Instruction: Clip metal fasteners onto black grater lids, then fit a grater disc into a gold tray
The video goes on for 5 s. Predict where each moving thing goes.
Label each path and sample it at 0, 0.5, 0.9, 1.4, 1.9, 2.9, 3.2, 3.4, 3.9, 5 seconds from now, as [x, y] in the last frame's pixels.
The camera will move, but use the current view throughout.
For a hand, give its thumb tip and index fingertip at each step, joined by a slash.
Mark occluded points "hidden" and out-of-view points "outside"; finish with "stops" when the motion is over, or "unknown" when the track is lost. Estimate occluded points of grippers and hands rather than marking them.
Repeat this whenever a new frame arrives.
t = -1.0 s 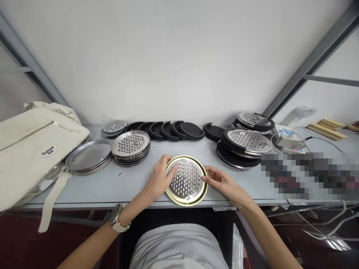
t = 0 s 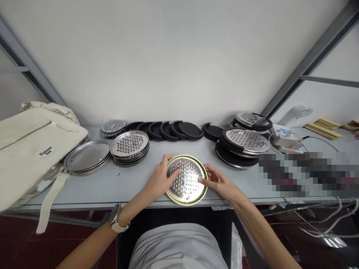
silver perforated grater disc: [186, 179] [184, 175] [192, 174] [192, 174] [191, 173] [191, 173] [191, 173] stops
round gold tray: [186, 180] [184, 176] [192, 175] [192, 175] [191, 174] [191, 174] [191, 173] stops
left hand: [179, 169]/[175, 161] [175, 169]/[170, 164] [174, 170]/[175, 169] [199, 188]/[190, 163] [196, 184]/[189, 162] [196, 183]/[188, 167] [195, 182]/[188, 167] [194, 181]/[189, 167] [195, 181]/[188, 166] [191, 185]/[188, 168]
right hand: [198, 179]/[201, 175] [193, 163]/[190, 159] [188, 154]/[184, 154] [192, 159]/[187, 161] [194, 158]/[190, 162] [207, 164]/[207, 161] [206, 167]/[204, 162] [206, 167]/[204, 162] [200, 178]/[198, 167] [198, 178]/[193, 173]

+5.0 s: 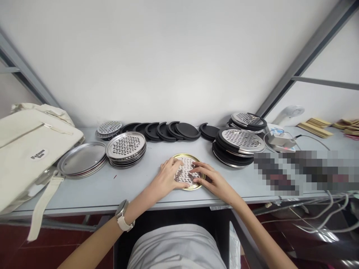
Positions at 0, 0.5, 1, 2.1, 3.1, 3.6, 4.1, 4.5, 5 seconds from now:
silver perforated grater disc: [187, 171] [187, 169] [187, 168] [187, 167] [189, 165] [190, 161] [190, 160] [188, 160] [184, 178]
round gold tray: [187, 172] [187, 170] [187, 169] [188, 169] [190, 167] [190, 162] [190, 160] [188, 161] [184, 179]
left hand: [189, 186]/[185, 168] [192, 184]/[191, 178] [191, 182]/[183, 156] [190, 182]/[182, 155] [190, 179]/[184, 155] [187, 178]/[183, 163] [181, 171]/[182, 167] [178, 172]/[184, 175] [183, 202]/[181, 166]
right hand: [195, 179]/[190, 174] [197, 176]/[190, 169] [197, 174]/[190, 163] [194, 178]/[194, 161] [199, 172]/[199, 163] [203, 168]/[202, 163] [206, 164]/[203, 166] [204, 164]/[201, 163] [196, 172]/[191, 170]

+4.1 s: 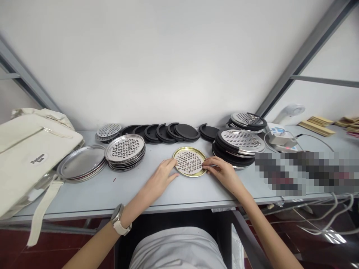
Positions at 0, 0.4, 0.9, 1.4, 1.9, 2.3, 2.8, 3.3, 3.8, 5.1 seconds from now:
silver perforated grater disc: [189, 162] [188, 162] [183, 180] [183, 181] [186, 182] [187, 183] [186, 186] [185, 185] stops
round gold tray: [190, 162] [188, 163] [183, 181] [183, 181] [186, 182] [188, 183] [186, 187] [185, 186] stops
left hand: [180, 173]/[182, 169] [177, 174]/[183, 178] [183, 204]/[180, 168] [181, 204]/[175, 163] [185, 204]/[174, 170] [189, 205]/[175, 173] [191, 217]/[180, 168] [190, 216]/[180, 166] [189, 214]/[182, 168] [184, 216]/[175, 163]
right hand: [205, 166]/[203, 168] [204, 165]/[201, 165] [195, 174]/[191, 172] [188, 183]/[184, 165] [202, 174]/[199, 171] [199, 178]/[195, 171] [196, 177]/[190, 170] [194, 171]/[189, 168] [188, 178]/[184, 167] [193, 177]/[190, 165]

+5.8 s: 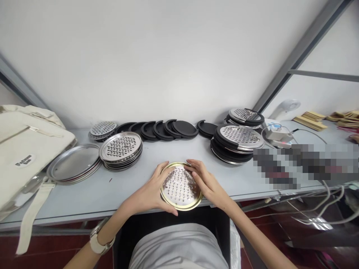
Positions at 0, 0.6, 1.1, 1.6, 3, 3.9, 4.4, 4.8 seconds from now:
silver perforated grater disc: [181, 185] [183, 187] [184, 189] stops
round gold tray: [181, 186] [183, 188] [184, 190] stops
left hand: [178, 216]/[177, 167] [179, 216]/[176, 172] [184, 222]/[182, 168] [183, 220]/[184, 169] [188, 223]/[180, 174] [189, 223]/[184, 172] [188, 223]/[183, 171] [193, 225]/[188, 172]
right hand: [194, 173]/[188, 162] [196, 171]/[192, 163] [195, 172]/[190, 164] [195, 172]/[190, 165] [195, 173]/[192, 160] [195, 173]/[192, 163] [193, 174]/[189, 170] [194, 174]/[187, 171]

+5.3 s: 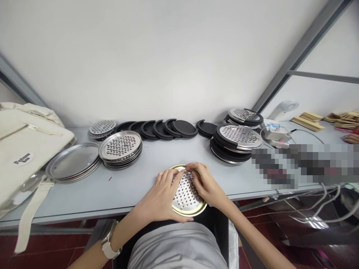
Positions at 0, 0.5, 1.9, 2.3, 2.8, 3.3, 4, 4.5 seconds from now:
left hand: [193, 222]/[188, 172] [184, 204]/[184, 190] [187, 204]/[179, 204] [189, 205]/[179, 202] [190, 206]/[179, 202] [190, 209]/[179, 204] [192, 208]/[179, 203] [190, 204]/[182, 199]
right hand: [194, 174]/[186, 170] [194, 173]/[187, 170] [195, 172]/[188, 171] [195, 172]/[188, 169] [195, 173]/[188, 167] [197, 171]/[193, 164] [195, 172]/[190, 164] [194, 173]/[189, 167]

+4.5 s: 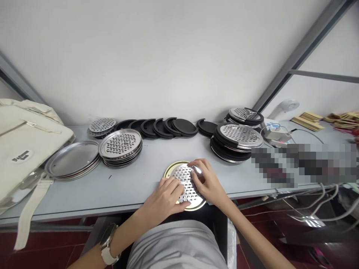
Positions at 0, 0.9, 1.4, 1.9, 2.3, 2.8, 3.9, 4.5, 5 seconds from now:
left hand: [189, 203]/[182, 198] [184, 214]/[178, 167] [189, 219]/[186, 171] [190, 221]/[185, 171] [191, 222]/[184, 170] [191, 222]/[185, 171] [183, 217]/[173, 159] [183, 224]/[179, 168] [183, 222]/[180, 169]
right hand: [194, 172]/[189, 166] [193, 174]/[185, 161] [192, 175]/[185, 165] [193, 175]/[186, 165] [193, 174]/[190, 162] [194, 173]/[189, 163] [191, 176]/[184, 166] [191, 180]/[183, 168] [191, 182]/[183, 167]

